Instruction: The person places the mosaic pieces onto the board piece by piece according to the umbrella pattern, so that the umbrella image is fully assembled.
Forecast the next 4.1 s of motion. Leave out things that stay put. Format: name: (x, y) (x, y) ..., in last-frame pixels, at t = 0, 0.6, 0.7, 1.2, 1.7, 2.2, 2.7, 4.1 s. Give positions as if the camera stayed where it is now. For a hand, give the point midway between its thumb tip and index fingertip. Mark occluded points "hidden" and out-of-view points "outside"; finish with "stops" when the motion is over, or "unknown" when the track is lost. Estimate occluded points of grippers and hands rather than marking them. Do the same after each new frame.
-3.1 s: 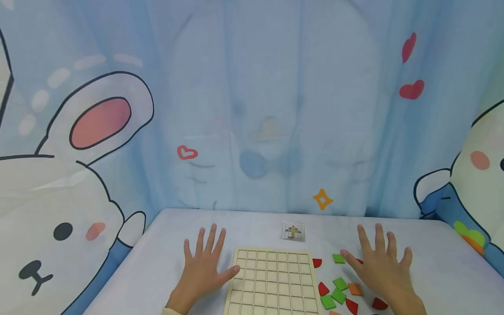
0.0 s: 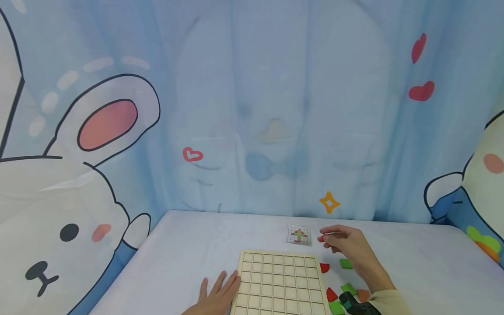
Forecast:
red triangle tile: (321, 239) (301, 241) (298, 242) (286, 251) (278, 259) (278, 262) (277, 264) (277, 267)
right hand: (334, 231) (313, 235) (311, 237) (298, 246) (291, 255) (290, 257) (290, 260) (317, 233)

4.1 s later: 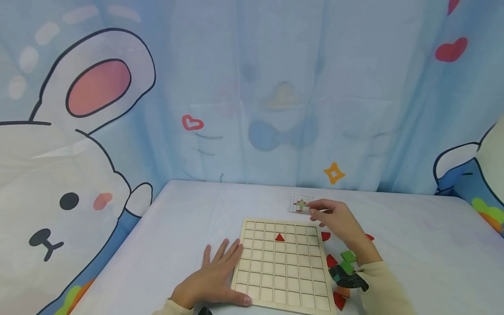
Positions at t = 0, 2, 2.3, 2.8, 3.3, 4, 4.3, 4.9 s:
red quarter-circle tile: (370, 237) hidden (355, 225) (326, 218) (305, 220) (277, 234) (272, 240) (269, 246)

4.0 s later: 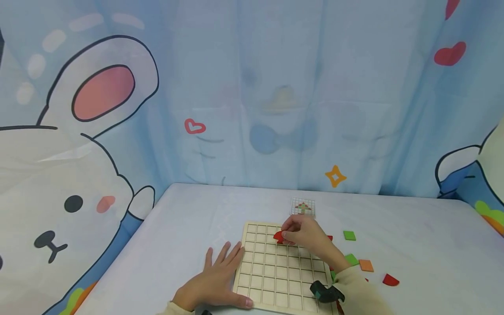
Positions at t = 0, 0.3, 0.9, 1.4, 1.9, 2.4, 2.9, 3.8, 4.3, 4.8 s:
red quarter-circle tile: (279, 236) (274, 243) (271, 248) stops
right hand: (295, 231) (290, 237) (286, 242) (285, 244) (286, 240) (314, 217) (348, 212) (361, 232) (363, 233) (360, 223)

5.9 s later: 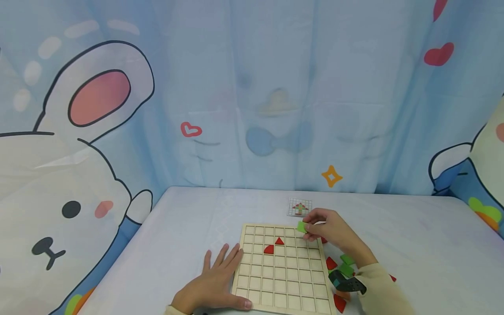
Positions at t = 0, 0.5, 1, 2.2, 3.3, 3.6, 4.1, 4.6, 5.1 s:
green square tile: (302, 227) (287, 238) (281, 244) (279, 250) stops
right hand: (316, 222) (301, 232) (295, 240) (293, 244) (319, 223) (332, 226) (335, 236) (334, 237) (337, 229)

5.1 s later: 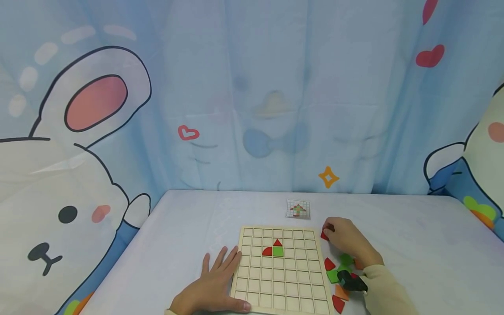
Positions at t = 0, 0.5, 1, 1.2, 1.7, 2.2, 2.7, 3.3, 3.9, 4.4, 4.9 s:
red quarter-circle tile: (324, 234) (324, 232) (315, 232) (309, 235) (298, 242) (293, 248) (289, 251) stops
right hand: (335, 230) (334, 226) (326, 226) (320, 229) (309, 236) (302, 240) (299, 244) (298, 246) (298, 245) (303, 240) (330, 232)

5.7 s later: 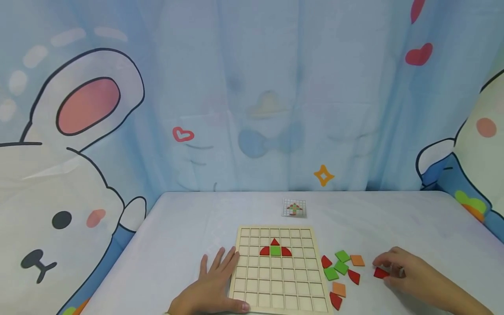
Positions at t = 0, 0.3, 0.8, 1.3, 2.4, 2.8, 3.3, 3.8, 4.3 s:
red quarter-circle tile: (380, 273) (379, 274) (377, 274) (374, 269) (280, 246) (262, 245) (254, 253) (253, 260) (253, 262)
right hand: (386, 270) (385, 272) (382, 272) (377, 266) (290, 239) (275, 237) (267, 245) (267, 252) (268, 254)

